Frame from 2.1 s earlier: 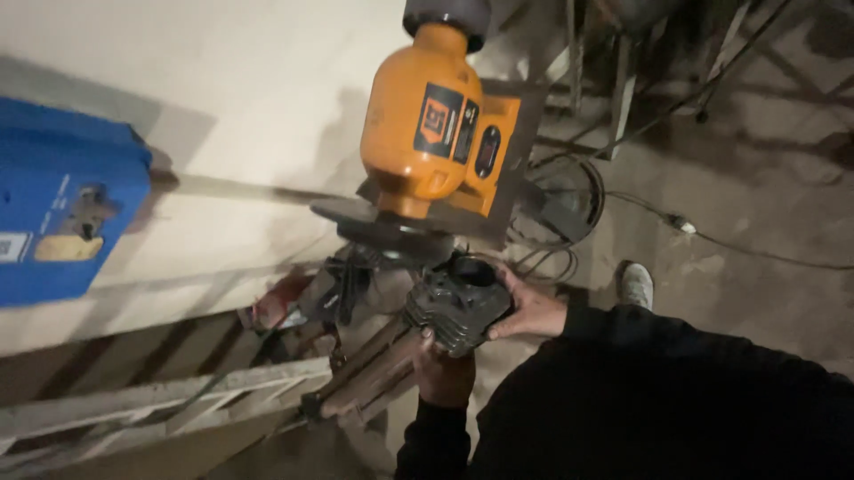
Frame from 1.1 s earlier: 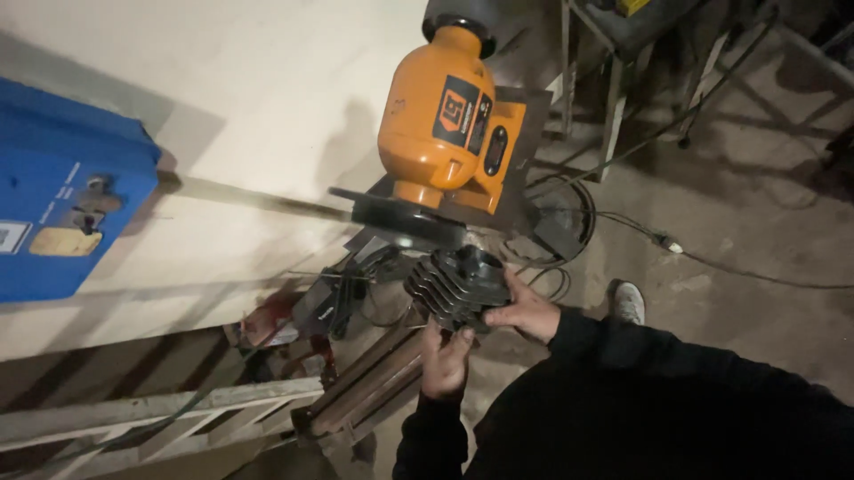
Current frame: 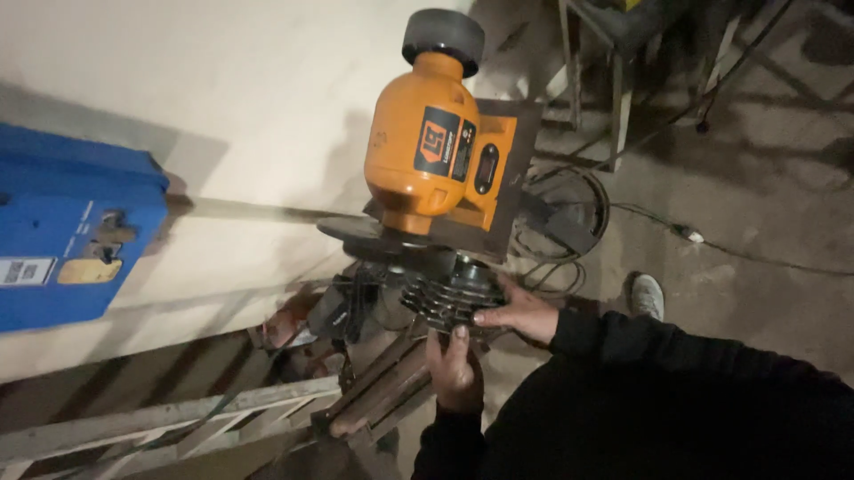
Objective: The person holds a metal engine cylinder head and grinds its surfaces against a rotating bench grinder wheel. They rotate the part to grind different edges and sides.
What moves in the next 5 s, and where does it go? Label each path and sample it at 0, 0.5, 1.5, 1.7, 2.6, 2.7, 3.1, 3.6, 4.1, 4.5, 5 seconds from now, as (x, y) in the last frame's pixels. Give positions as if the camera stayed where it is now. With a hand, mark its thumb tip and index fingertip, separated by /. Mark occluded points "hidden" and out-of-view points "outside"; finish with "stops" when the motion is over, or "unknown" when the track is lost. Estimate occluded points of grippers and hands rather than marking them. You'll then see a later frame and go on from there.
finned metal engine cylinder: (452, 296) (442, 292) (452, 334) (445, 345) (441, 347) (439, 348) (443, 347) (447, 354) (450, 354) (449, 340) (443, 338)
left hand: (456, 321)/(457, 298) (443, 317)/(444, 294) (402, 360)/(434, 319) (395, 363)/(423, 320) (393, 345)/(425, 310) (395, 345)/(425, 321) (394, 351)/(425, 315) (395, 362)/(444, 334) (398, 358)/(418, 325) (403, 350)/(438, 313) (406, 353)/(448, 332)
right hand: (475, 317)/(491, 274) (465, 310)/(470, 270) (476, 384)/(475, 281) (477, 383)/(468, 289) (475, 400)/(460, 309) (474, 405)/(458, 313) (476, 405)/(458, 309) (494, 396)/(468, 318) (487, 405)/(461, 323) (475, 390)/(466, 295) (469, 369)/(468, 291)

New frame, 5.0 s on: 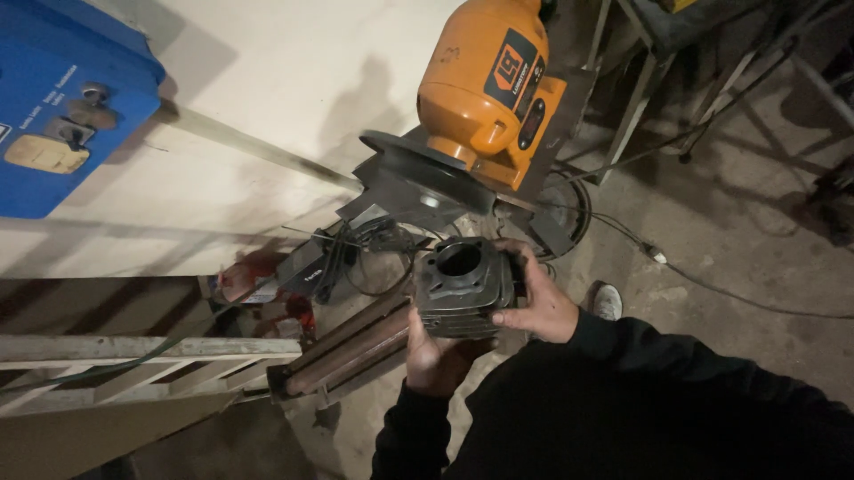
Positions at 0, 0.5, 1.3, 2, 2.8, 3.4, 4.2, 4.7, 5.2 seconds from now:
finned metal engine cylinder: (463, 288) (465, 293) (490, 300) (485, 263) (479, 258) (476, 251) (471, 246) (467, 245) (474, 252)
left hand: (419, 300)/(465, 284) (410, 293)/(453, 270) (427, 279)/(482, 280) (464, 278)/(446, 250) (455, 249)/(469, 230) (430, 236)/(472, 231) (421, 225)/(485, 231) (413, 228)/(476, 233) (423, 235)/(489, 241)
right hand: (493, 318)/(494, 243) (496, 334)/(494, 254) (513, 330)/(497, 252) (524, 294)/(528, 243) (517, 276)/(491, 249) (501, 251)/(490, 235) (490, 237)/(473, 249) (481, 230)/(469, 244) (496, 241)/(479, 243)

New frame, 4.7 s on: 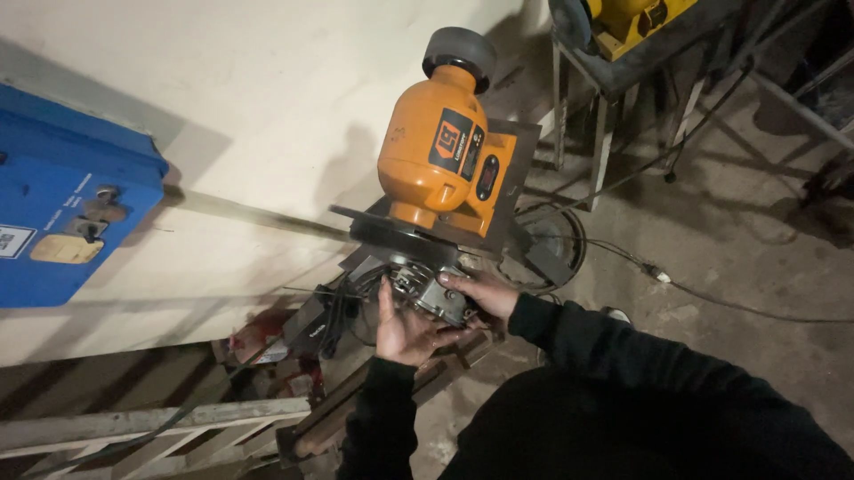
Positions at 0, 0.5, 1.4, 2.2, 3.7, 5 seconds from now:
finned metal engine cylinder: (435, 291) (440, 298) (453, 307) (445, 299) (454, 310) (452, 298)
left hand: (382, 281)/(445, 278) (388, 288)/(454, 285) (432, 310)/(399, 299) (411, 285)/(405, 268) (442, 336)/(421, 304) (396, 293)/(437, 281)
right hand: (444, 277)/(439, 289) (457, 287)/(448, 287) (486, 307)/(484, 300) (469, 288)/(454, 297) (492, 306)/(485, 291) (476, 277)/(460, 287)

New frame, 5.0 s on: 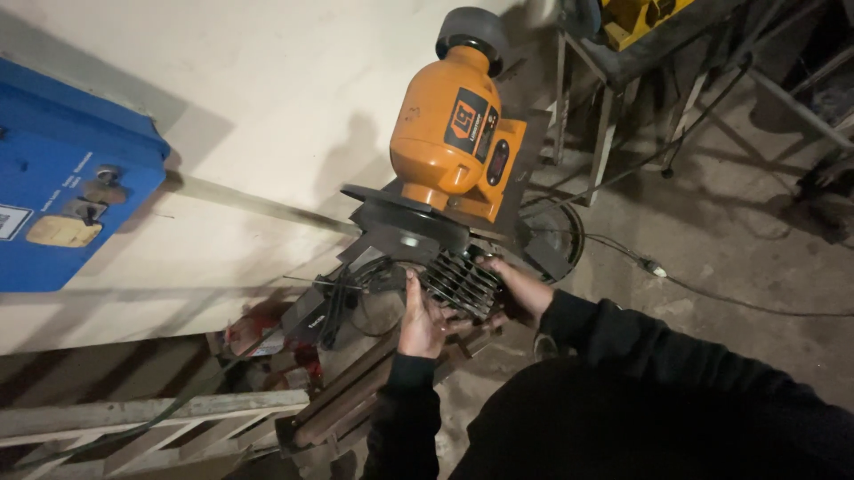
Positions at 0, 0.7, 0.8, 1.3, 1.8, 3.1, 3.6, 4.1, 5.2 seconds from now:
finned metal engine cylinder: (462, 281) (456, 277) (458, 279) (455, 287) (457, 277) (454, 267) (445, 268) (436, 305) (445, 343)
left hand: (406, 275)/(446, 266) (399, 270)/(438, 262) (406, 281)/(429, 279) (462, 308)/(428, 271) (446, 295)/(415, 267) (407, 268)/(453, 258) (395, 266)/(453, 258) (383, 316)/(416, 291) (389, 362)/(398, 370)
right hand: (487, 259)/(469, 271) (480, 254)/(461, 270) (482, 258)/(463, 270) (490, 296)/(488, 279) (489, 290)/(492, 256) (468, 282)/(485, 243) (457, 281)/(474, 242) (500, 297)/(496, 268) (516, 223)/(500, 191)

